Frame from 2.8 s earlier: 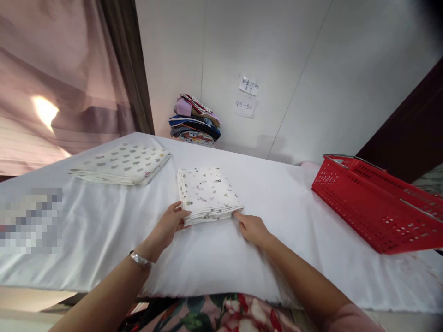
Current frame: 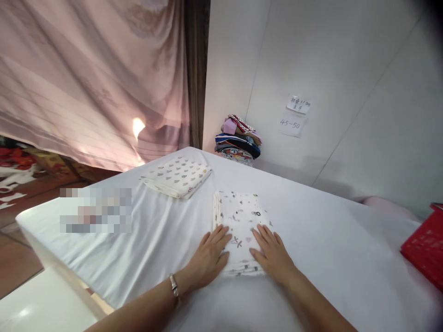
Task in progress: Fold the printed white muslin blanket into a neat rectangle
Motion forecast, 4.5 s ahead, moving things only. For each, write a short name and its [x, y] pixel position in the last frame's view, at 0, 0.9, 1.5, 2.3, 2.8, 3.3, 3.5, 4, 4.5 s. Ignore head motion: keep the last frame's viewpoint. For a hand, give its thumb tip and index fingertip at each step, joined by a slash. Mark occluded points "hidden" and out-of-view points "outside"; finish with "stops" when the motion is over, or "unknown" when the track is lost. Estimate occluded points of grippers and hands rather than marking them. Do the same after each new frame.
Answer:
white muslin blanket with small mixed prints: [241, 228] [247, 236] [270, 215] [270, 226] [269, 225] stops
left hand: [225, 254]/[234, 237] [225, 201]/[220, 189] [237, 209]/[233, 208] [230, 226]/[224, 236] [232, 230]/[226, 235] [242, 236]/[241, 230] stops
right hand: [253, 250]/[252, 231] [272, 233]/[270, 215] [274, 235]/[269, 224] [281, 264]/[273, 245] [297, 268]/[289, 251] [323, 268]/[313, 256] [321, 268]/[313, 255] [319, 260]/[312, 259] [320, 259]/[320, 264]

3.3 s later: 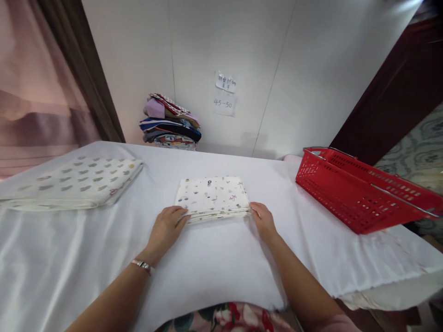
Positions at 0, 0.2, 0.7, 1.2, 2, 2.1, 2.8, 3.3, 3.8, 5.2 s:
left hand: [188, 216]/[188, 211] [188, 217]/[188, 212] [187, 218]/[188, 212] [187, 218]/[189, 212] [185, 219]/[188, 213] [186, 219]/[189, 213] [182, 219]/[187, 214] [182, 219]/[188, 214] [182, 218]/[188, 214] [172, 224]/[182, 220]
right hand: [254, 210]/[248, 206] [254, 211]/[248, 205] [251, 207]/[248, 208] [251, 206]/[252, 209] [250, 208]/[250, 208] [250, 208]/[250, 206] [251, 205]/[251, 205] [248, 207]/[248, 210] [244, 205]/[248, 210] [249, 213]/[248, 208]

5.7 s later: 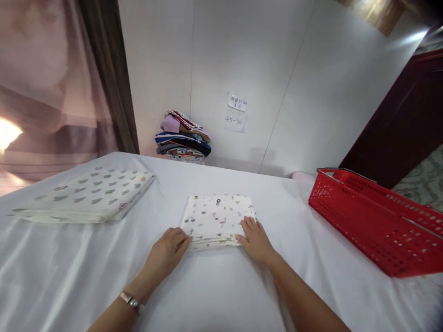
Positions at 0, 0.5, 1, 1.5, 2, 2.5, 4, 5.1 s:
white muslin blanket with small mixed prints: [219, 219] [220, 216] [220, 216] [220, 216] [220, 216] [220, 216] [209, 216] [209, 219]
left hand: [190, 237]/[187, 247] [209, 223]/[207, 209] [214, 218]/[210, 207] unknown
right hand: [238, 235]/[240, 221] [231, 221]/[233, 209] [231, 210]/[237, 201] [224, 208]/[230, 197] [214, 216]/[215, 204] [244, 225]/[247, 213] [225, 233]/[219, 231] [209, 247]/[205, 230]

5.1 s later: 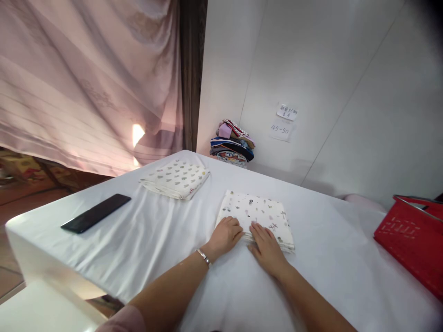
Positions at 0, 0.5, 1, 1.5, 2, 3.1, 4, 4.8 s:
left hand: [244, 232]/[241, 236] [241, 227]/[235, 233] [239, 224]/[235, 229] [238, 223]/[235, 227] [239, 224]/[236, 228] [232, 230]/[235, 231] [229, 235]/[230, 224] [225, 223]/[221, 219]
right hand: [252, 243]/[250, 226] [272, 253]/[268, 237] [276, 251]/[269, 236] [278, 253]/[269, 236] [279, 254]/[270, 236] [262, 259]/[260, 240] [287, 238]/[286, 226] [286, 238]/[291, 224]

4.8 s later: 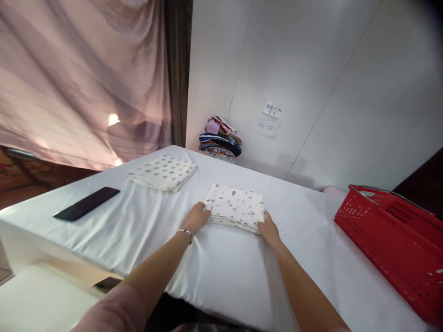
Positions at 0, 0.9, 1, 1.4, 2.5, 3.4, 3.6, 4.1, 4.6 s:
white muslin blanket with small mixed prints: [235, 206] [238, 213] stops
left hand: [209, 211]/[206, 208] [223, 229]/[227, 225] [223, 228]/[226, 226] [228, 228]/[229, 228] [228, 231]/[231, 232] stops
right hand: [261, 222]/[266, 211] [249, 233]/[244, 231] [247, 233]/[243, 231] [249, 231]/[244, 233] [249, 235]/[244, 233] [267, 210]/[268, 212] [263, 209]/[265, 211] [265, 208]/[264, 213] [265, 205]/[265, 212]

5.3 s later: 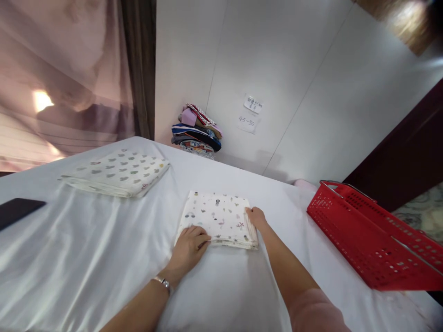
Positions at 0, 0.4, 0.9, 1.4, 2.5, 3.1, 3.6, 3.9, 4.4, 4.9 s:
white muslin blanket with small mixed prints: [218, 219] [218, 218] [217, 219] [219, 217] [221, 218] [221, 221] [226, 225] stops
left hand: [208, 240]/[212, 240] [209, 240]/[212, 240] [208, 240]/[212, 240] [209, 241]/[212, 240] [209, 241]/[212, 239] [197, 244]/[204, 235] [213, 258]/[214, 257] [189, 220]/[186, 213] [197, 206]/[191, 202] [192, 204]/[186, 201]
right hand: [247, 208]/[249, 215] [252, 222]/[252, 228] [251, 225]/[254, 234] [242, 225]/[241, 219] [260, 243]/[254, 245] [258, 248]/[249, 241] [268, 244]/[259, 236] [243, 231]/[240, 219] [234, 228]/[237, 217] [232, 230]/[234, 218]

